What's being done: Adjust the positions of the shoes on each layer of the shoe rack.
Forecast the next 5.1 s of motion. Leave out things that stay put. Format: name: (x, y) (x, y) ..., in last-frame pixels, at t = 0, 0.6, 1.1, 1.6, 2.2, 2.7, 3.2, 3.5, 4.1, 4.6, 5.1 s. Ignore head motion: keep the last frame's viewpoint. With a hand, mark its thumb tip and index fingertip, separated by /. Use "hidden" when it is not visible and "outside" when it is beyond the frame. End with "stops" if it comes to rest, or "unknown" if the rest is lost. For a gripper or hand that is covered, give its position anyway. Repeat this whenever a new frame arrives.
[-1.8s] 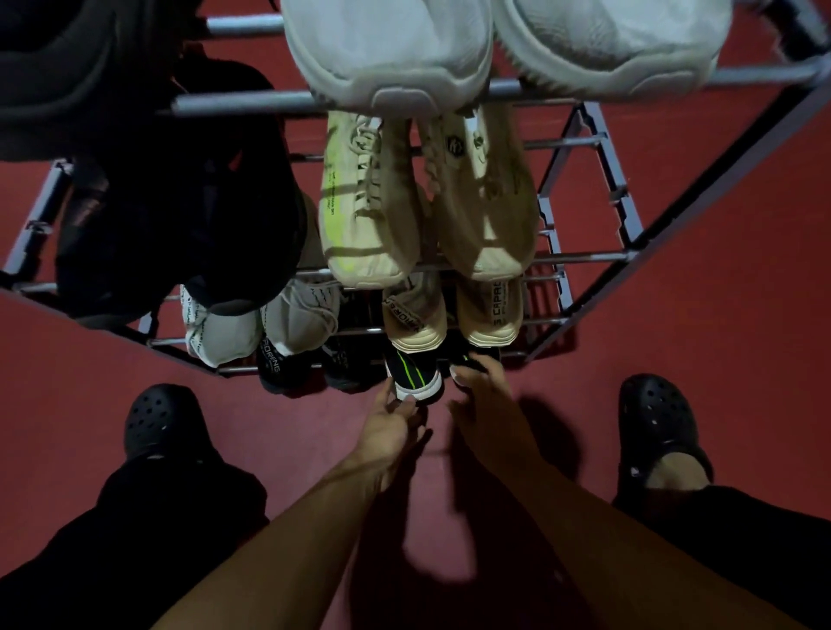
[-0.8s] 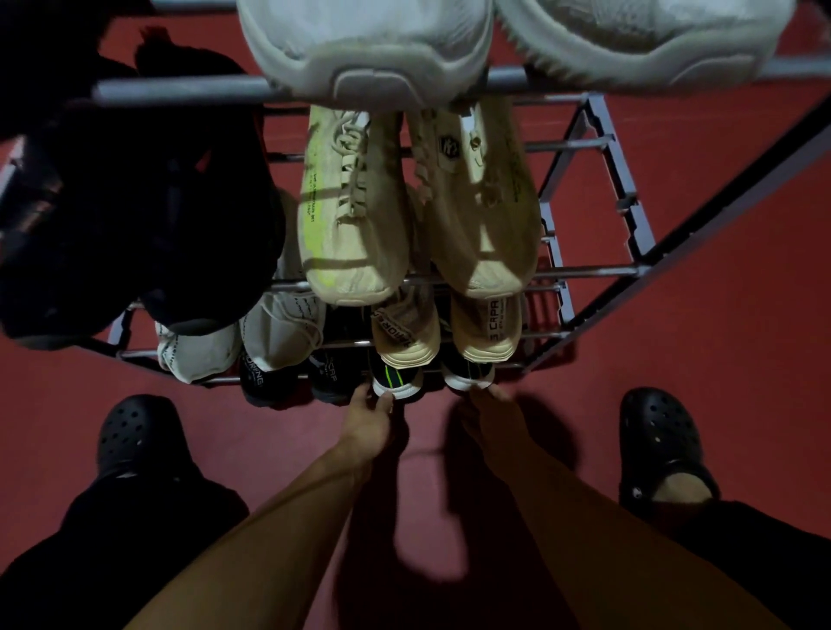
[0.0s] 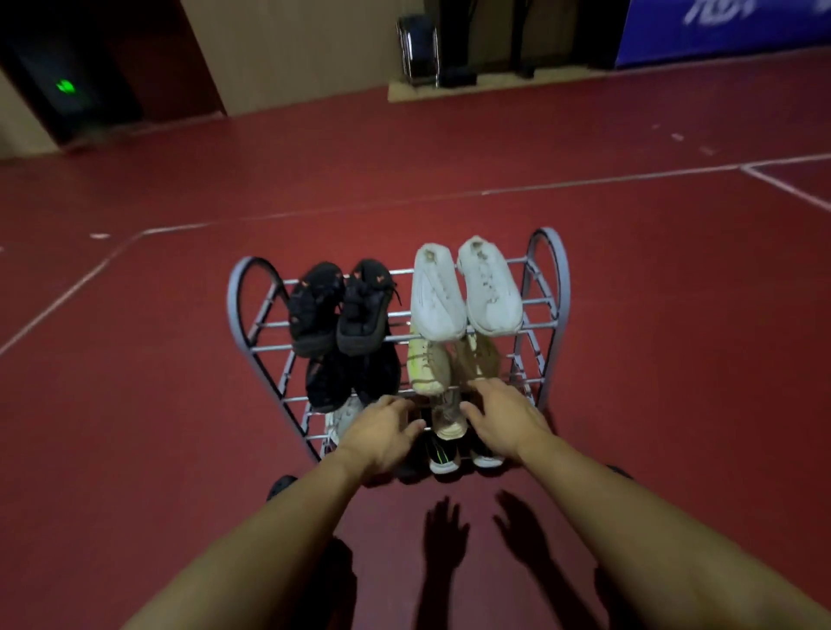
chunky white sneaker: (438, 294) (438, 294) (438, 294) (438, 294) (437, 307) (472, 253) (463, 280) (478, 298) (477, 299) (476, 298) (476, 291)
chunky white sneaker: (490, 286) (490, 286) (490, 286) (491, 301) (491, 318) (447, 290) (431, 309) (435, 307) (431, 303) (430, 300) (425, 282)
left hand: (421, 420)/(411, 405) (362, 388)/(347, 356) (373, 304)/(360, 287) (391, 278)/(379, 266) (406, 277)/(396, 268) (405, 262)/(396, 253) (429, 299)/(417, 287) (454, 326)/(435, 302) (467, 342)/(442, 315) (463, 338)/(446, 318) (448, 321)/(444, 299)
right hand: (464, 401)/(471, 382) (431, 380)/(438, 349) (445, 272)/(455, 251) (435, 271)/(446, 244) (452, 267)/(460, 266) (469, 243)/(471, 249) (458, 271)/(449, 280) (480, 294)/(491, 299) (500, 335)/(490, 301) (501, 331)/(490, 304) (503, 321)/(506, 295)

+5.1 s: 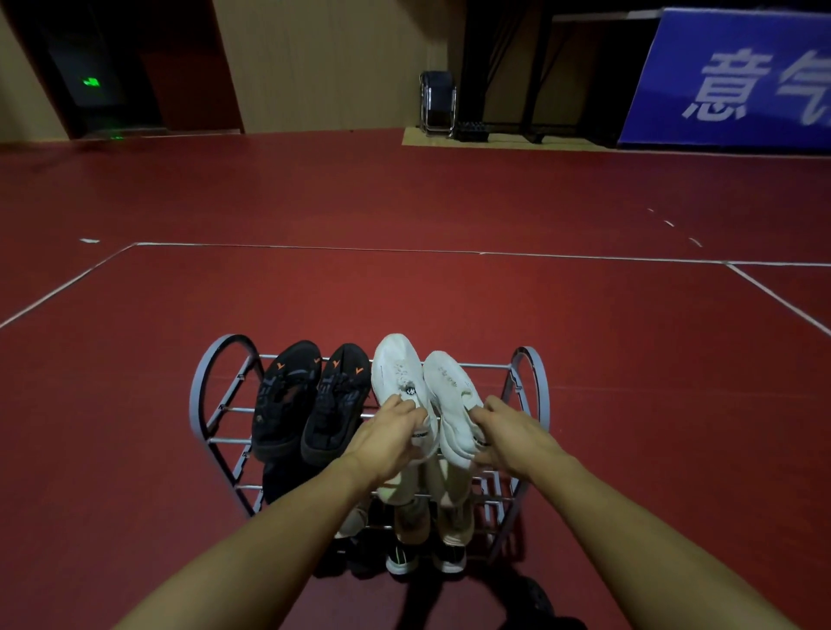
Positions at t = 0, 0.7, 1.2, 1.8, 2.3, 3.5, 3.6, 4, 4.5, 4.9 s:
black sneaker with red heel tab: (340, 481) (340, 481) (340, 481) (340, 481) (334, 483) (328, 493) (327, 495) (308, 522) (308, 533) (324, 562)
black sneaker with red heel tab: (286, 479) (286, 479) (286, 479) (286, 479) (283, 484) (270, 492) (269, 493) (245, 507) (248, 502) (255, 499)
left hand: (419, 450)/(418, 431) (414, 451)/(414, 418) (348, 530)/(336, 529) (291, 496)/(304, 511) (296, 503)/(308, 503) (317, 508)/(281, 495) (312, 511)/(279, 497) (268, 556)/(252, 523) (247, 539)/(246, 525) (250, 531)/(248, 514)
right hand: (476, 458)/(482, 429) (477, 451)/(472, 427) (409, 531)/(419, 504) (337, 509)/(354, 483) (317, 503)/(319, 500) (321, 515)/(331, 498) (325, 514)/(332, 498) (331, 506)/(349, 478) (330, 525)/(353, 491) (347, 547)/(372, 494)

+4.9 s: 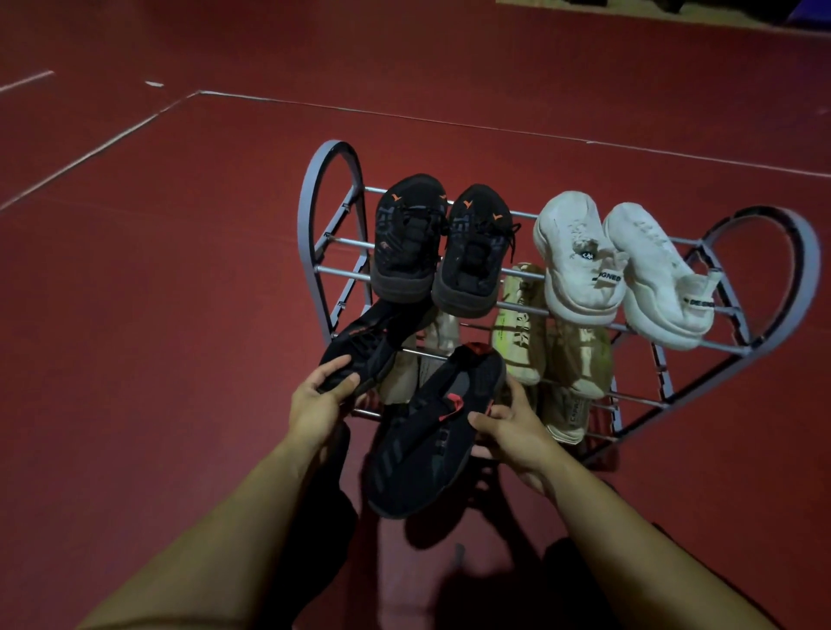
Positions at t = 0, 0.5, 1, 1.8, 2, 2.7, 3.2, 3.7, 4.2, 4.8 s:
black sneaker with red heel tab: (435, 430) (441, 432) (427, 430) (315, 379) (277, 379) (271, 367) (345, 443) (418, 419) (414, 381) (396, 354)
black sneaker with red heel tab: (371, 346) (392, 343) (395, 339) (395, 339) (395, 339) (409, 382) (496, 521) (484, 472) (471, 421) (460, 380)
left hand: (359, 381)/(354, 363) (388, 375)/(377, 355) (406, 417)/(397, 417) (252, 372)/(314, 364) (275, 357)/(316, 356) (266, 357)/(314, 357) (347, 414)/(365, 416) (438, 422)/(422, 387) (438, 360)/(415, 343) (409, 330)/(396, 330)
right hand: (468, 419)/(496, 369) (474, 427)/(511, 372) (471, 419)/(512, 378) (384, 410)/(371, 397) (366, 378)/(350, 385) (449, 422)/(454, 422) (495, 411)/(496, 419) (484, 365)/(493, 378) (480, 313)/(489, 334) (454, 313)/(461, 316)

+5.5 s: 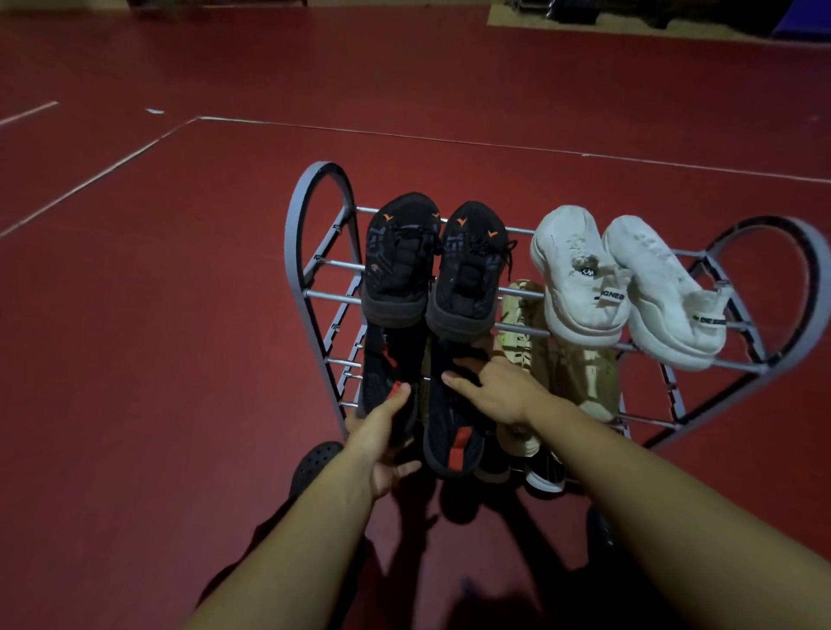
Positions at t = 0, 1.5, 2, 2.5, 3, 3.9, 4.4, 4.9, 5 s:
black sneaker with red heel tab: (391, 377) (385, 360) (388, 356) stops
black sneaker with red heel tab: (457, 405) (457, 376) (452, 367) (455, 359) stops
pale yellow sneaker: (522, 331) (522, 331) (522, 331) (522, 331) (525, 359) (507, 447) (577, 457) (719, 437) (713, 432)
left hand: (414, 385)/(394, 401) (386, 378)/(393, 392) (392, 352)/(389, 376) (500, 395)/(512, 420) (527, 406)/(531, 408) (433, 490)/(442, 481) (471, 415)/(484, 433) (605, 402)/(599, 416) (597, 409)/(594, 420)
right hand: (445, 371)/(465, 376) (452, 392)/(473, 399) (443, 363)/(476, 375) (538, 388)/(521, 412) (573, 394)/(565, 410) (579, 379)/(574, 392) (660, 434)/(636, 455) (770, 463)/(728, 459) (759, 457)/(723, 454)

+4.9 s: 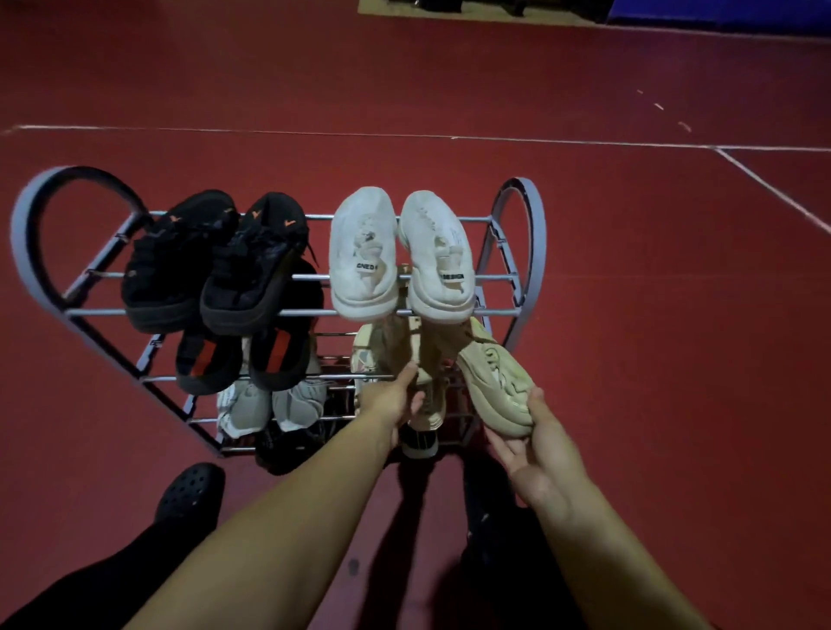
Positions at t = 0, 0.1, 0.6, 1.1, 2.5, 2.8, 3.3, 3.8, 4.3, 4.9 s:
pale yellow sneaker: (491, 377) (485, 373) (466, 372) (436, 391) (440, 350) (434, 351) stops
pale yellow sneaker: (413, 348) (412, 351) (364, 393) (372, 438) (380, 355) (376, 352) (370, 341) stops
left hand: (419, 365)/(419, 379) (417, 373)/(417, 384) (292, 400)/(311, 396) (296, 392)/(316, 390) (350, 350)/(354, 342) (349, 344)/(354, 340) (327, 385)/(333, 383) (267, 459)/(251, 477) (291, 425)/(285, 434) (253, 419)/(265, 415)
right hand: (530, 389)/(508, 393) (522, 386)/(501, 390) (512, 385)/(487, 393) (490, 394)/(462, 408) (453, 363)/(443, 362) (442, 376)/(449, 374) (455, 372)/(452, 392) (307, 453)/(332, 439) (313, 424)/(344, 406) (274, 421)/(280, 421)

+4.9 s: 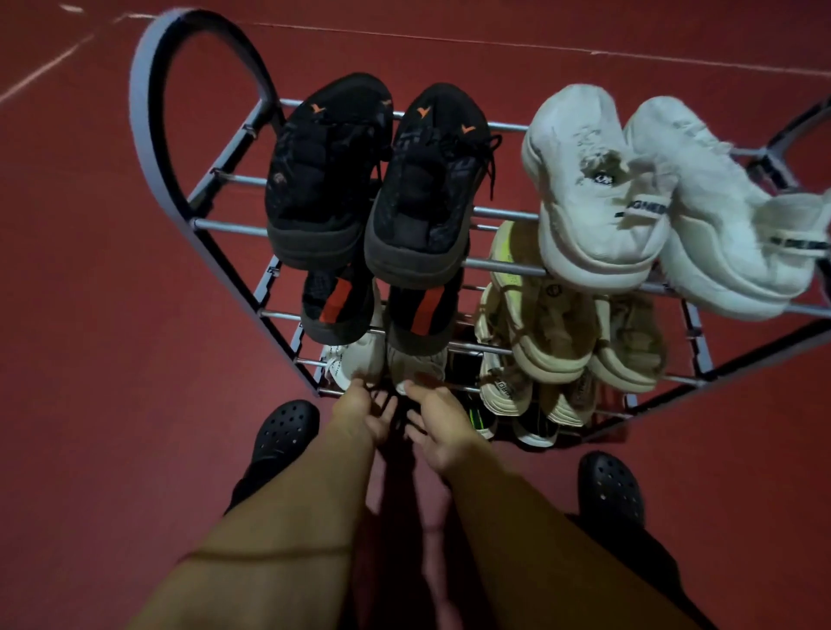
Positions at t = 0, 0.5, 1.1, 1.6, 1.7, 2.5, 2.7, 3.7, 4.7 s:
white knit lace-up sneaker: (355, 359) (349, 361) (308, 382) (307, 422) (311, 432) (338, 474) (344, 477) (445, 427) (408, 386)
white knit lace-up sneaker: (417, 366) (416, 371) (389, 403) (352, 504) (350, 519) (346, 578) (348, 574) (379, 425) (355, 375)
left hand: (367, 374)/(380, 371) (361, 388)/(365, 361) (360, 427)/(333, 401) (286, 502)/(292, 458) (282, 520)/(291, 468) (264, 551)/(288, 510) (272, 545)/(296, 499) (372, 437)/(380, 452) (361, 405)/(369, 405)
right hand: (398, 384)/(400, 383) (397, 389)/(405, 400) (341, 450)/(343, 468) (401, 487)/(418, 430) (410, 503)/(418, 446) (411, 532)/(423, 518) (403, 519)/(425, 524) (423, 419)/(424, 435) (405, 394)/(420, 413)

